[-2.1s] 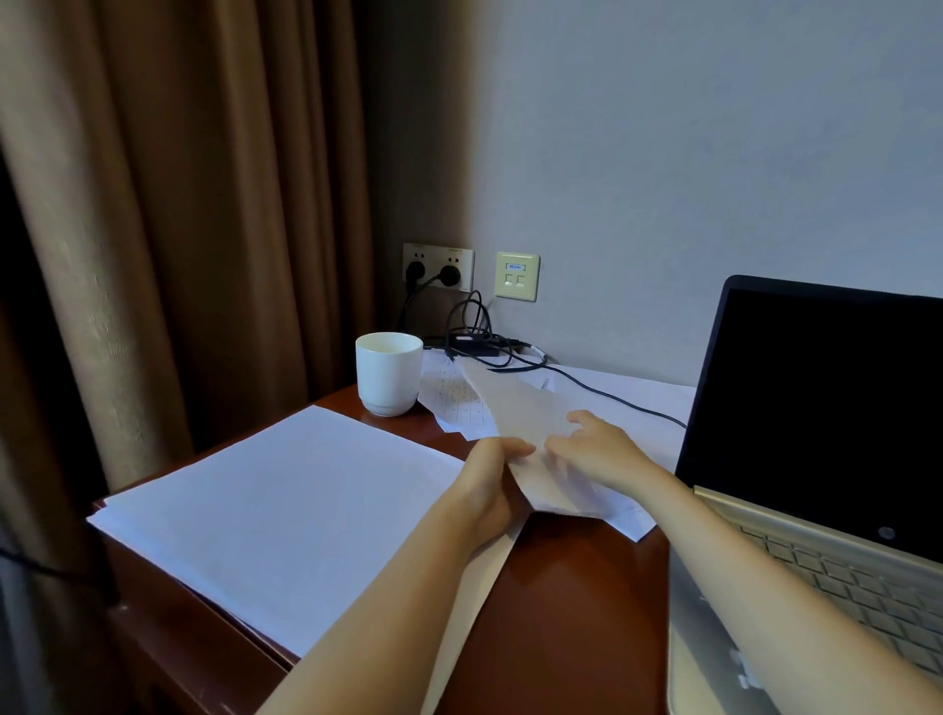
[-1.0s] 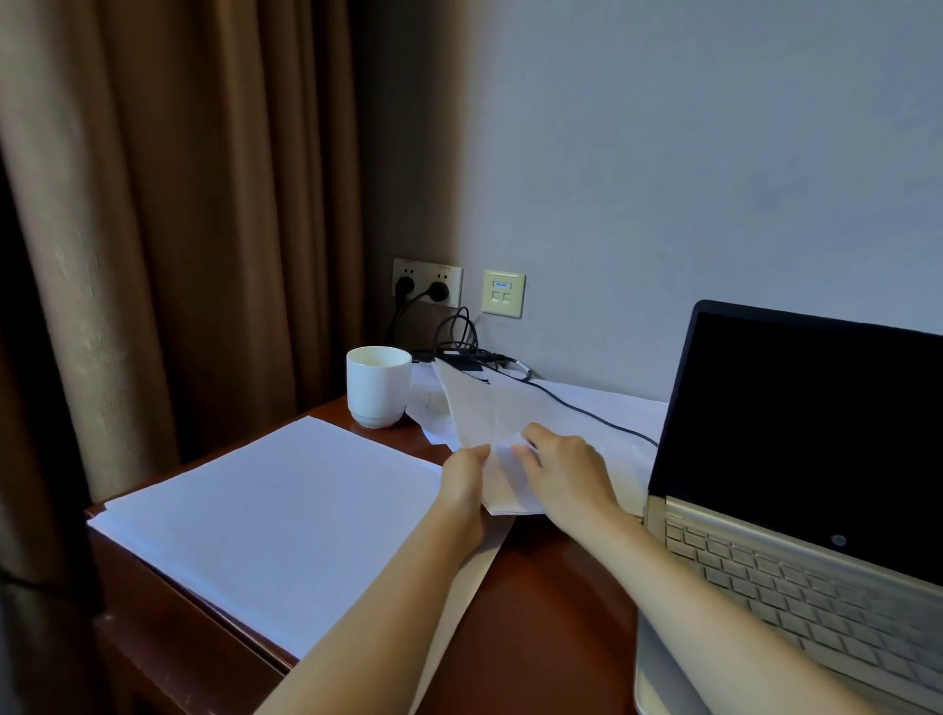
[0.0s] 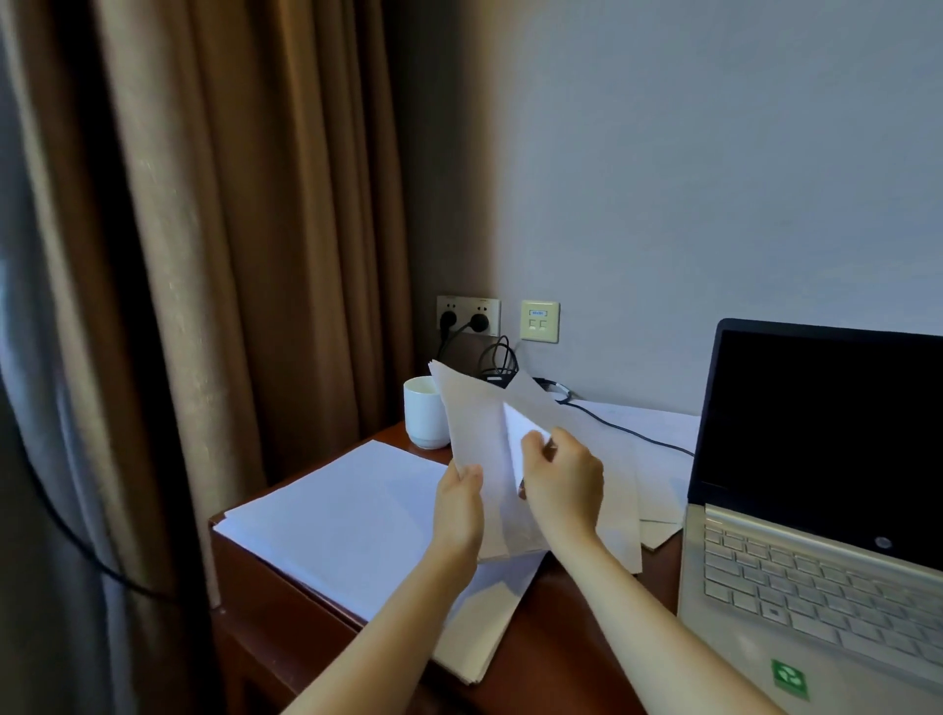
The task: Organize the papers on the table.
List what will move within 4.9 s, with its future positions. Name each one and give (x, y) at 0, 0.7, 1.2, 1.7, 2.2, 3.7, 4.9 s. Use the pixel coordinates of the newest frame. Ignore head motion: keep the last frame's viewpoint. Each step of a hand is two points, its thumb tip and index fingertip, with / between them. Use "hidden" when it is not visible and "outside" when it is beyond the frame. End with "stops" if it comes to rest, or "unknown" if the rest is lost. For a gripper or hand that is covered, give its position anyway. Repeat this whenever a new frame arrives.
bunch of blank white sheets: (508, 457) (506, 484) (497, 416) (455, 428) (452, 440) (462, 435) (432, 505)
left hand: (471, 464)/(496, 455) (482, 486)/(479, 454) (352, 449)/(377, 404) (318, 426)/(327, 422) (321, 403)/(317, 421) (325, 381)/(327, 384) (363, 463)/(344, 425)
right hand: (536, 437)/(540, 471) (495, 437)/(479, 445) (562, 449)/(601, 443) (574, 442)/(567, 442) (569, 422)/(569, 426) (563, 406)/(568, 396) (481, 517)/(484, 515)

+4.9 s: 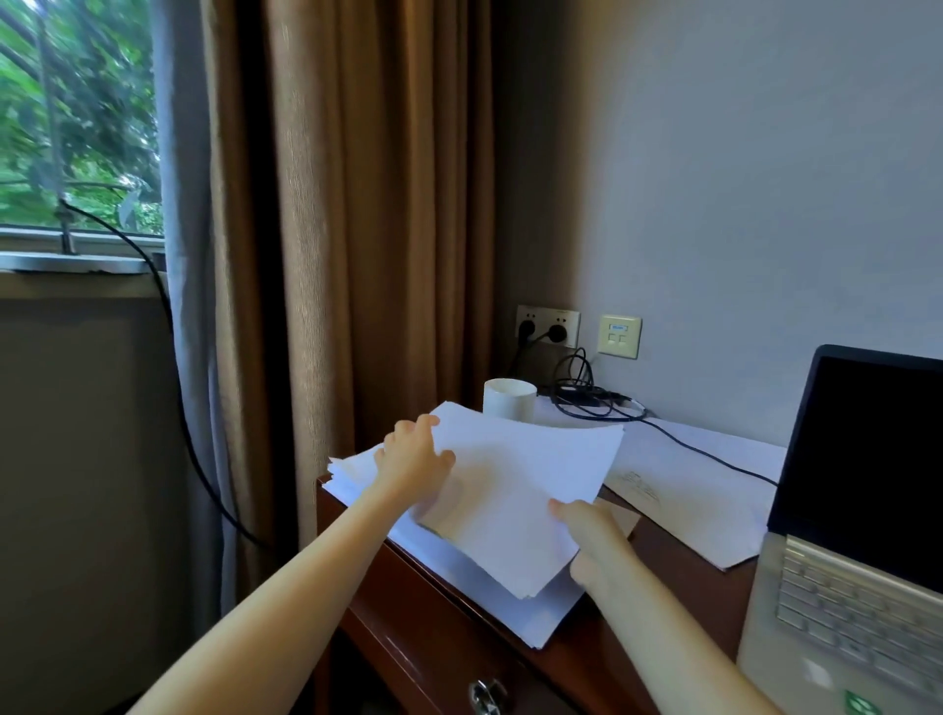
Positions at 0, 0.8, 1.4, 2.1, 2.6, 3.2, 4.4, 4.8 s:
bunch of blank white sheets: (508, 489) (494, 531) (478, 526) stops
bunch of creased white sheets: (685, 489) (685, 489) (685, 489) (685, 489) (695, 484) (677, 476) (635, 470) (618, 461)
left hand: (447, 448)/(432, 413) (482, 491)/(466, 473) (550, 475)/(535, 466) (563, 451)/(560, 434) (619, 465)/(630, 466) (625, 436)/(638, 457) (580, 469)/(586, 445) (569, 466)/(576, 450)
right hand: (550, 510)/(552, 511) (579, 551)/(576, 537) (652, 507)/(631, 501) (646, 502)/(631, 491) (649, 507)/(625, 443) (637, 459)/(618, 434) (685, 458)/(657, 435) (633, 484)/(643, 442)

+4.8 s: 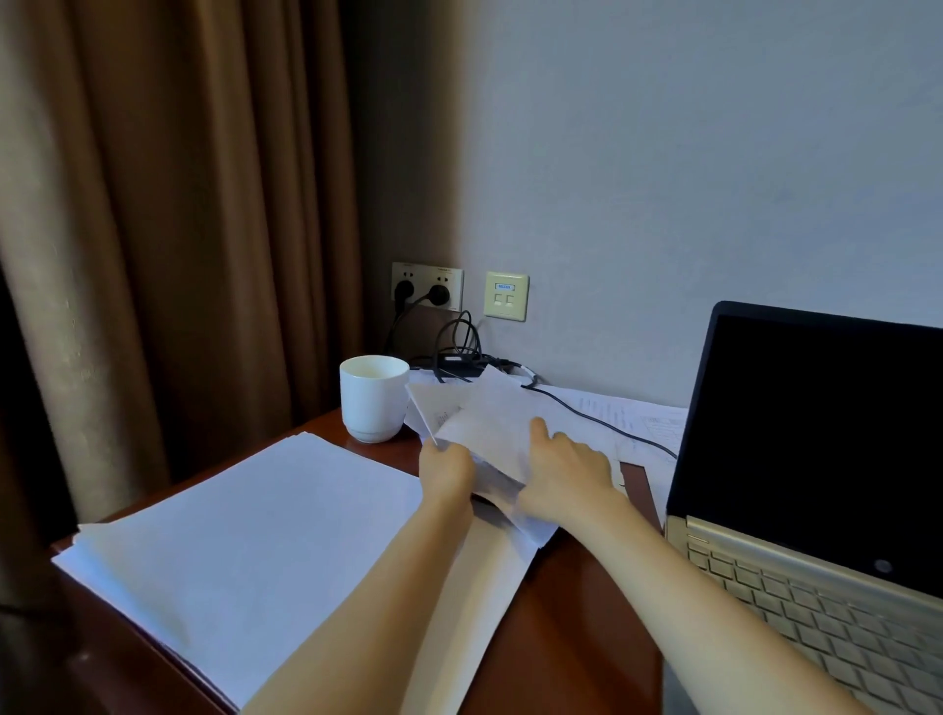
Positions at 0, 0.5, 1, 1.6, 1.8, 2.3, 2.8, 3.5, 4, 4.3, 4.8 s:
bunch of creased white sheets: (508, 445) (517, 437) (489, 415) (484, 378) (431, 377) (419, 388) (412, 373) (411, 376) (401, 380) (390, 381) (344, 399)
left hand: (451, 462)/(459, 440) (476, 444)/(489, 447) (422, 465)/(430, 412) (324, 406)/(326, 381) (317, 361)/(320, 347) (304, 301)/(304, 297) (281, 275)/(277, 296) (264, 301)/(221, 287) (253, 288)/(266, 306) (270, 333)/(269, 326) (212, 428)/(171, 434)
right hand: (526, 479)/(535, 425) (495, 452)/(491, 453) (538, 471)/(553, 481) (537, 443)/(553, 434) (511, 439)/(512, 422) (522, 390)/(518, 379) (531, 341)/(515, 357) (512, 364)/(507, 356) (538, 378)/(531, 403) (515, 394)/(522, 417) (484, 478)/(488, 469)

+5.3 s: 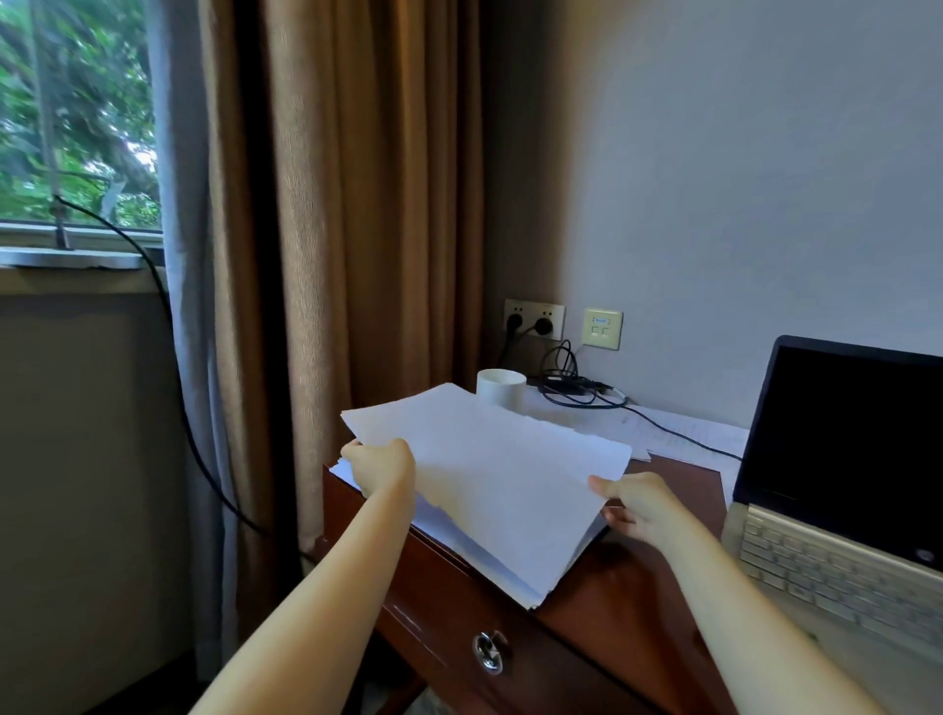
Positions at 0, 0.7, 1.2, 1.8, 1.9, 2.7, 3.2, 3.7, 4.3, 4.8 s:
bunch of creased white sheets: (494, 472) (488, 501) (474, 485) stops
bunch of sheets with printed tables: (578, 417) (578, 417) (578, 417) (578, 417) (578, 417) (561, 410) (575, 413) (575, 414) (586, 397) (578, 383)
left hand: (387, 452)/(367, 442) (386, 476)/(342, 448) (470, 440)/(460, 410) (554, 446)/(546, 426) (553, 444)/(545, 428) (542, 437)/(534, 424) (541, 432)/(529, 428) (550, 430)/(550, 426) (554, 422)/(555, 419) (554, 429)/(556, 419)
right hand: (583, 488)/(592, 490) (600, 519)/(607, 514) (610, 471)/(599, 465) (578, 466)/(565, 461) (574, 463)/(562, 455) (577, 447)/(582, 432) (568, 447)/(572, 433) (573, 448)/(568, 436) (610, 416)/(599, 406) (608, 396)/(609, 409)

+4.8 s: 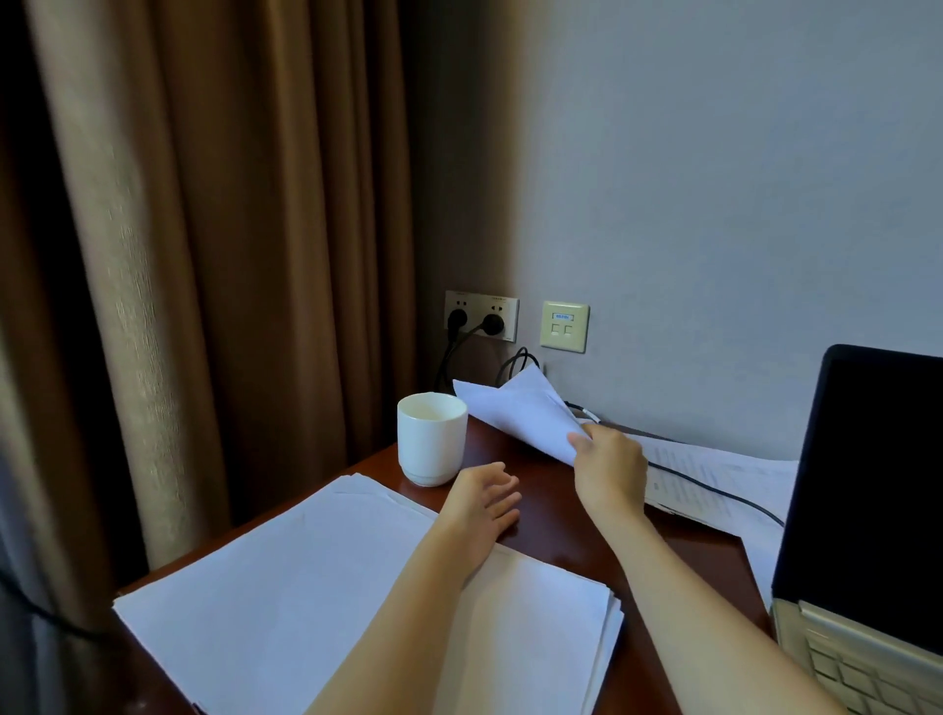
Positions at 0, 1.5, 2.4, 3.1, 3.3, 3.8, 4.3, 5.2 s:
bunch of sheets with printed tables: (542, 420) (531, 433) (413, 603) (435, 422) (455, 393) (468, 414) (455, 425) (460, 416)
left hand: (510, 484)/(512, 467) (440, 389)/(460, 421) (332, 552)/(322, 529) (309, 461)/(314, 443) (332, 453)/(327, 437) (370, 372)/(371, 361) (371, 298)/(347, 290) (363, 361)/(366, 359)
right hand: (583, 432)/(587, 458) (544, 344)/(566, 387) (439, 622)/(436, 598) (536, 473)/(538, 469) (583, 443)/(568, 445) (573, 391)/(573, 373) (571, 329)/(578, 322) (545, 448)/(553, 425)

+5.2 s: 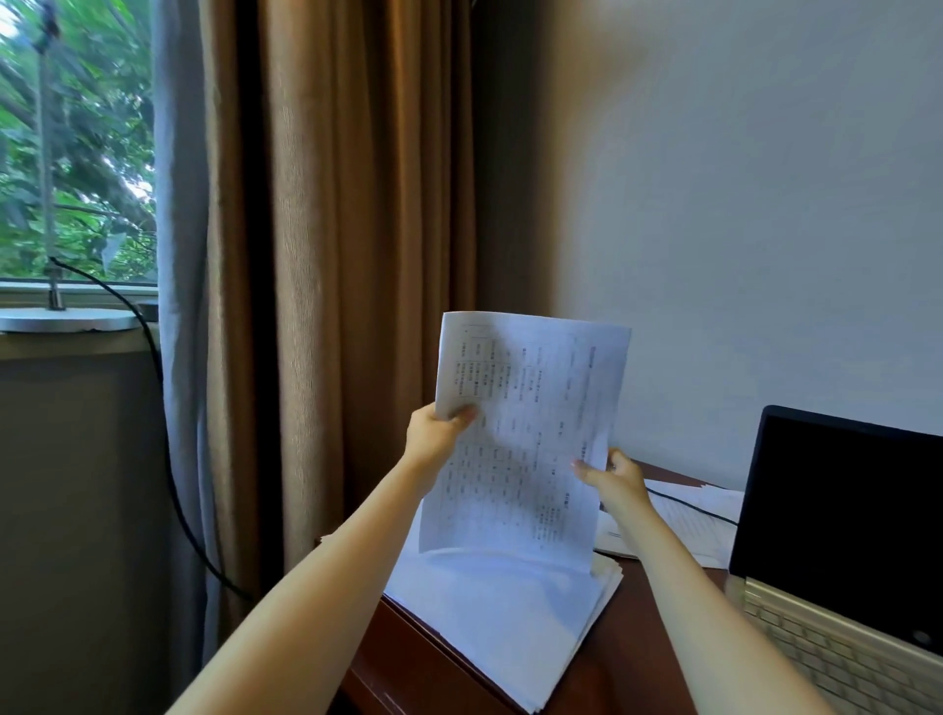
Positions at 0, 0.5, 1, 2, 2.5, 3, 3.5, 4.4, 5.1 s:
bunch of sheets with printed tables: (523, 439) (502, 411) (495, 522) (473, 578) (465, 571) stops
white sheets with printed text: (681, 520) (681, 520) (681, 520) (681, 520) (681, 520) (681, 520) (650, 481) (638, 475) (626, 478)
left hand: (473, 407)/(473, 405) (450, 410)/(436, 418) (427, 518)/(417, 513) (408, 559)/(380, 491) (497, 517)/(489, 495) (553, 526)/(549, 511) (571, 516)/(558, 506) (547, 476)/(543, 507) (566, 522)/(572, 520)
right hand: (572, 460)/(577, 449) (577, 475)/(574, 471) (579, 545)/(580, 545) (578, 588)/(591, 579) (635, 563)/(619, 560) (643, 560)/(613, 550) (625, 552)/(622, 540) (616, 536)/(597, 544) (585, 518)/(596, 512)

